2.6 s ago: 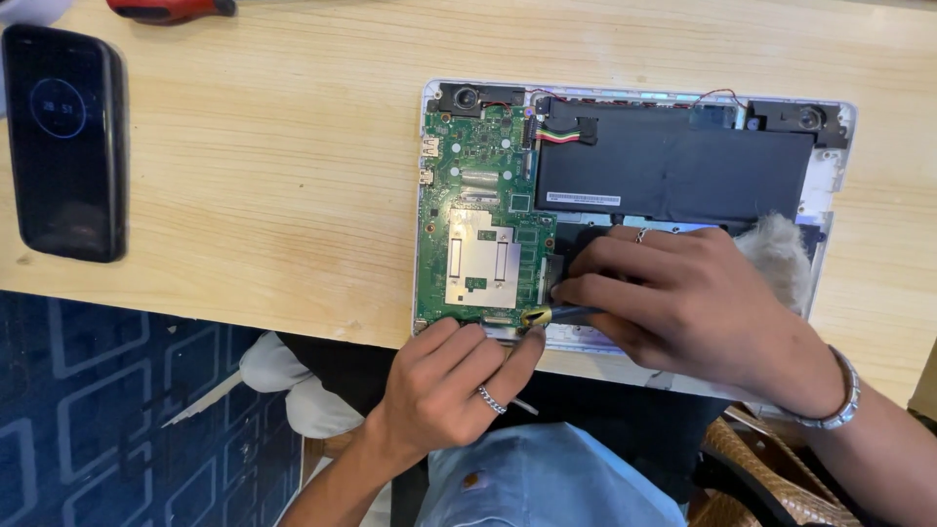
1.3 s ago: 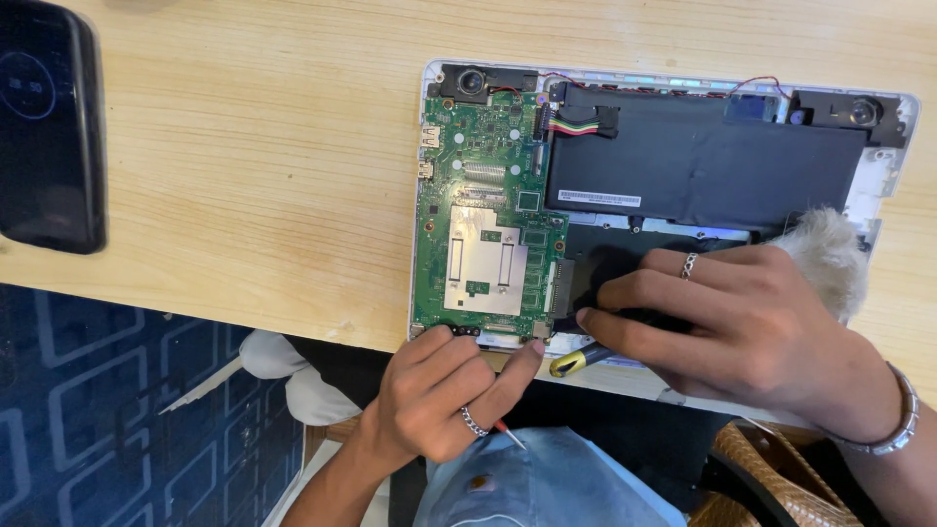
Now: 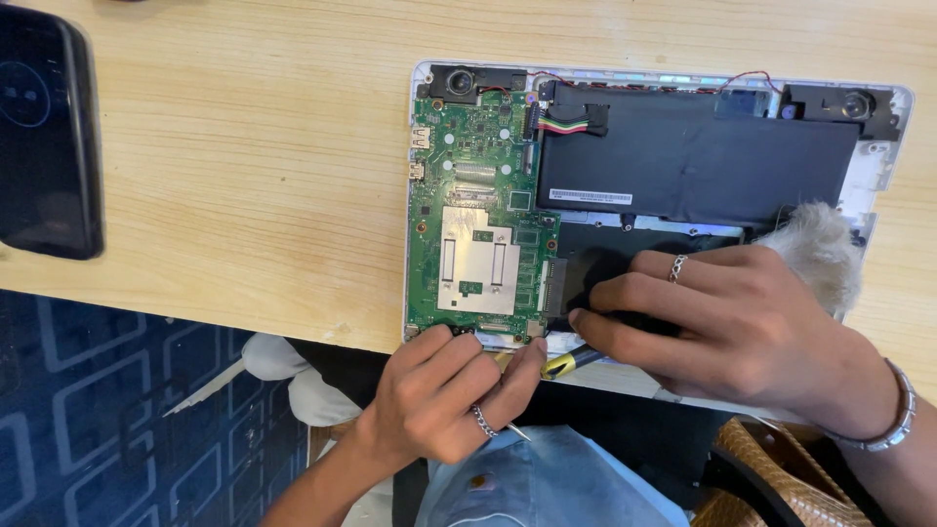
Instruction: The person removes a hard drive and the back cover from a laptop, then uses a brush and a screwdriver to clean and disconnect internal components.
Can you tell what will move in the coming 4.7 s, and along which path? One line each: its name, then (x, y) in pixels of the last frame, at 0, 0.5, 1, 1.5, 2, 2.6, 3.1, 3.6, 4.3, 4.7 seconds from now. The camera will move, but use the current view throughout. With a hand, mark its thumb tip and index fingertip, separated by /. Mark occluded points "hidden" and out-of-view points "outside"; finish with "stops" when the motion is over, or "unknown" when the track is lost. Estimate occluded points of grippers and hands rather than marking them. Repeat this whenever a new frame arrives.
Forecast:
dusting brush with black and yellow handle: (706, 312) (708, 312) (708, 313) (708, 313) (708, 314) (714, 316) (718, 331) (709, 342) (709, 336) (693, 330)
small red screwdriver: (495, 416) (498, 418) (494, 424) (494, 425) (496, 423) (501, 419) (498, 417) (501, 417) (491, 433) (484, 433)
left hand: (542, 344)/(545, 349) (539, 350)/(547, 352) (547, 365)/(541, 359) (547, 364)/(542, 357) (550, 361)/(541, 354) (542, 352)/(547, 348) (542, 354)/(545, 346) (535, 359)/(541, 346) (528, 362)/(533, 359) (503, 371)/(528, 361)
right hand: (597, 336)/(590, 325) (600, 342)/(595, 328) (604, 343)/(596, 329) (607, 345)/(593, 327) (606, 346)/(595, 328) (609, 349)/(600, 331) (616, 375)/(611, 363) (609, 391)/(590, 372) (615, 399)/(596, 370) (609, 394)/(590, 363)

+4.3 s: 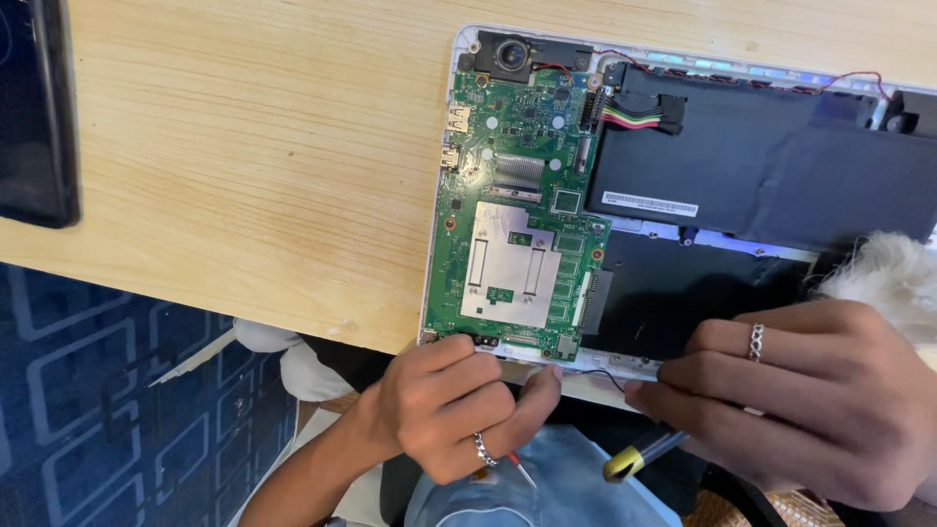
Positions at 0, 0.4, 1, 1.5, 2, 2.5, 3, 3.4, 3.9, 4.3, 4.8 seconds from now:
dusting brush with black and yellow handle: (776, 378) (760, 371) (753, 373) (752, 369) (751, 362) (753, 346) (753, 343) (803, 260) (804, 256) (796, 367) (826, 293)
small red screwdriver: (511, 455) (504, 456) (501, 458) (506, 454) (513, 435) (484, 434) (341, 452) (307, 307) (282, 295) (276, 291) (282, 295)
opened white laptop with exposed motherboard: (700, 234) (690, 235) (684, 240) (682, 240) (685, 233) (684, 222) (675, 212) stops
thin black laptop wire: (615, 379) (609, 371) (606, 373) (602, 370) (600, 360) (600, 348) (602, 362) (636, 384) (636, 384) (646, 380) (642, 271)
left hand: (557, 381)/(561, 376) (532, 392)/(555, 377) (542, 395)/(555, 379) (543, 384)/(558, 371) (553, 371)/(563, 361) (517, 374)/(531, 361) (403, 382)/(423, 368) (344, 248)/(367, 235) (332, 237)/(353, 232) (325, 233)/(346, 231) (331, 231)/(354, 225)
right hand: (659, 436)/(636, 399) (655, 433)/(629, 390) (632, 436)/(627, 397) (634, 437)/(622, 393) (640, 417)/(626, 378) (628, 395)/(630, 365) (633, 407)/(631, 356) (681, 221)/(717, 226) (691, 219)/(719, 211) (646, 475)/(690, 398) (700, 295)/(687, 250)

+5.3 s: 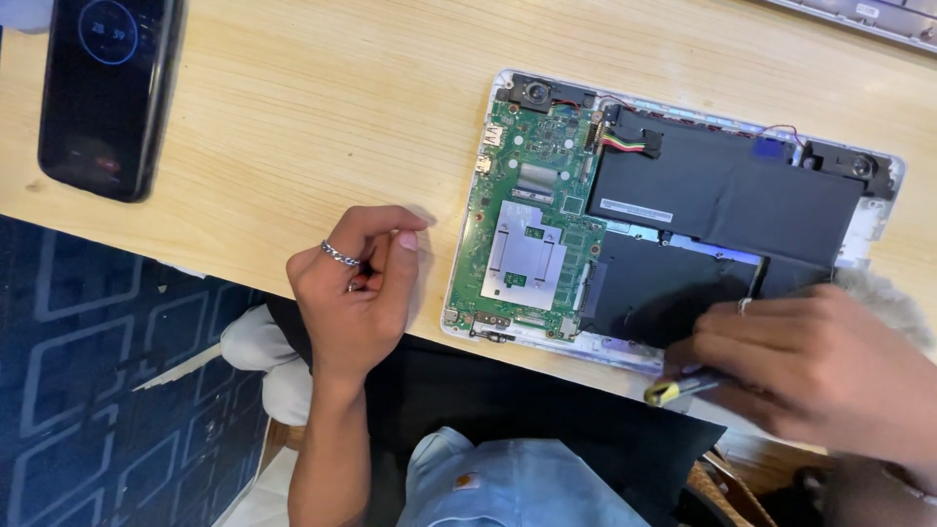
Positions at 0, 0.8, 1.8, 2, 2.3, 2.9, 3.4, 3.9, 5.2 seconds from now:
dusting brush with black and yellow handle: (783, 351) (817, 321) (818, 296) (816, 295) (813, 295) (815, 289) (814, 293) (772, 317) (773, 303)
small red screwdriver: (359, 281) (365, 281) (375, 285) (377, 283) (378, 283) (430, 329) (514, 375) (519, 385) (499, 386)
left hand: (404, 230)/(420, 230) (410, 223)/(414, 225) (414, 227)/(418, 226) (416, 226)/(420, 226) (414, 227)/(425, 225) (462, 287)/(505, 281) (566, 334)/(596, 338) (571, 347)/(595, 349) (526, 335)/(571, 324)
right hand: (697, 387)/(681, 358) (705, 345)/(708, 314) (709, 300)/(719, 276) (707, 299)/(713, 277) (707, 306)/(720, 280) (706, 306)/(721, 278) (706, 309)/(720, 281) (650, 352)/(660, 306) (633, 340)/(684, 297)

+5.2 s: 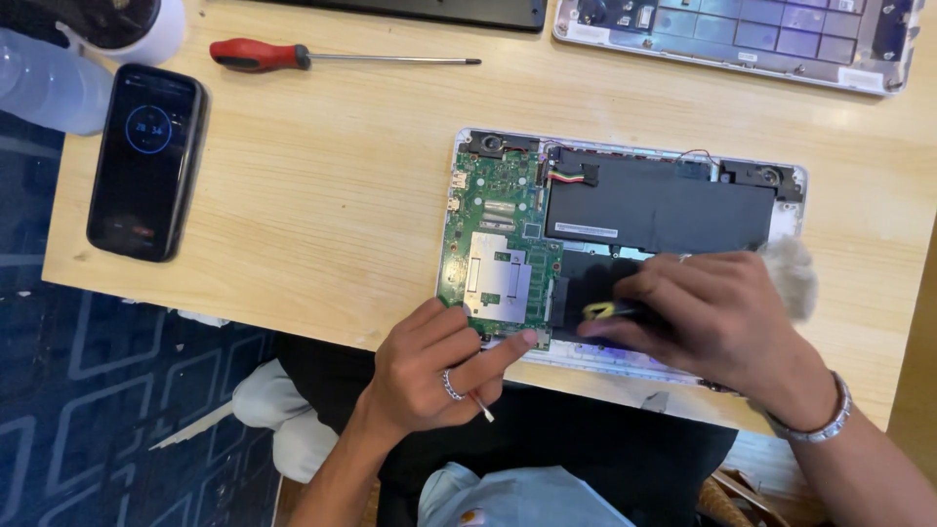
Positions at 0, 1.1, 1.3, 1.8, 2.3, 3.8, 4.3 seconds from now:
dusting brush with black and yellow handle: (698, 297) (648, 309) (647, 308) (652, 312) (651, 315) (796, 348) (793, 340)
small red screwdriver: (471, 392) (435, 377) (438, 375) (440, 362) (437, 366) (443, 391) (449, 389)
thin black laptop wire: hidden (544, 350) (540, 351) (525, 348) (523, 352) (598, 344) (584, 342)
left hand: (493, 347)/(528, 331) (498, 358)/(479, 351) (484, 340)/(469, 355) (487, 336)/(474, 348) (499, 338)/(491, 340) (473, 328)/(511, 328) (493, 341)/(509, 318)
right hand: (589, 343)/(627, 301) (533, 366)/(599, 331) (533, 372)/(595, 330) (546, 347)/(589, 329) (554, 345)/(584, 330) (678, 379)/(725, 347) (665, 361)/(732, 345)

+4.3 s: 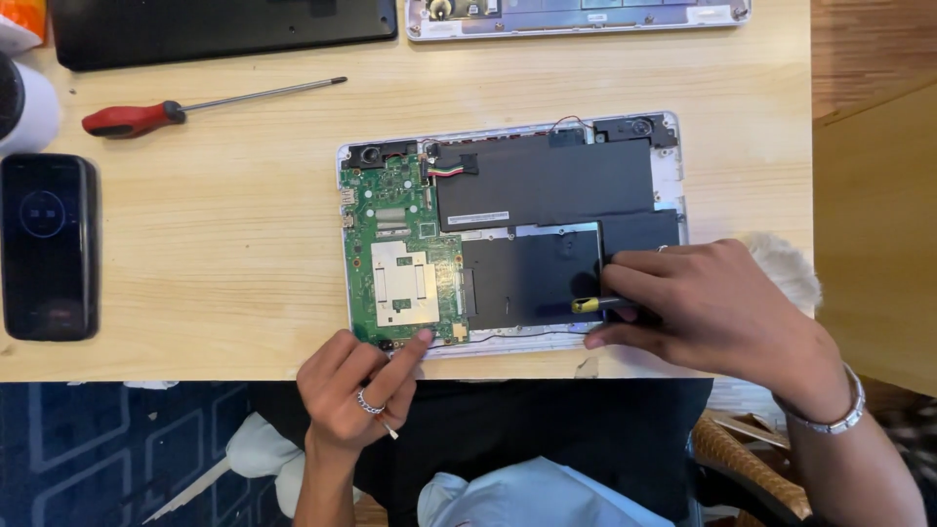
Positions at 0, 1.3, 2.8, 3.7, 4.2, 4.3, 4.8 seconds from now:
dusting brush with black and yellow handle: (695, 294) (702, 315) (699, 347) (701, 346) (690, 342) stops
left hand: (416, 358)/(426, 333) (368, 138)/(398, 147) (377, 154)/(395, 170) (379, 154)/(400, 166) (382, 145)/(402, 160) stops
right hand: (587, 341)/(646, 311) (594, 355)/(639, 331) (610, 361)/(647, 359) (595, 356)/(653, 358) (589, 345)/(655, 349) (588, 343)/(653, 346) (590, 346)/(643, 337)

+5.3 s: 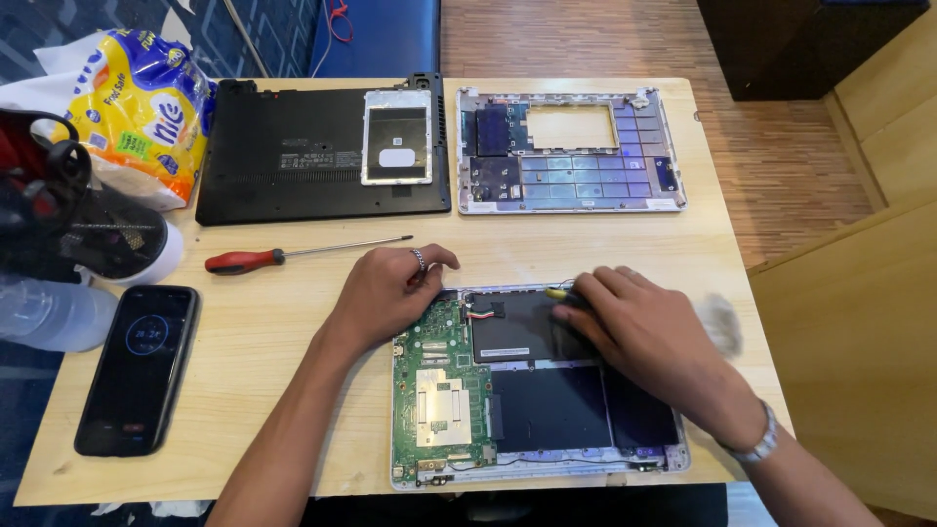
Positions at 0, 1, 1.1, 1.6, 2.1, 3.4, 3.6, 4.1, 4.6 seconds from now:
dusting brush with black and yellow handle: (644, 312) (615, 294) (614, 297) (614, 299) (635, 260) (591, 375) (707, 335) (633, 361) (703, 297)
left hand: (433, 271)/(450, 271) (453, 284)/(454, 286) (455, 283)/(454, 283) (451, 282)/(448, 283) (451, 280)/(452, 282) (452, 258)/(452, 263) (452, 259)/(451, 266) (442, 277)/(441, 286) (459, 265)/(456, 276)
right hand: (564, 314)/(581, 306) (553, 302)/(556, 295) (551, 306)/(558, 297) (553, 310)/(553, 288) (581, 269)/(569, 239) (566, 390)/(603, 398) (688, 354)/(697, 336) (617, 390)/(605, 351) (665, 304)/(695, 274)

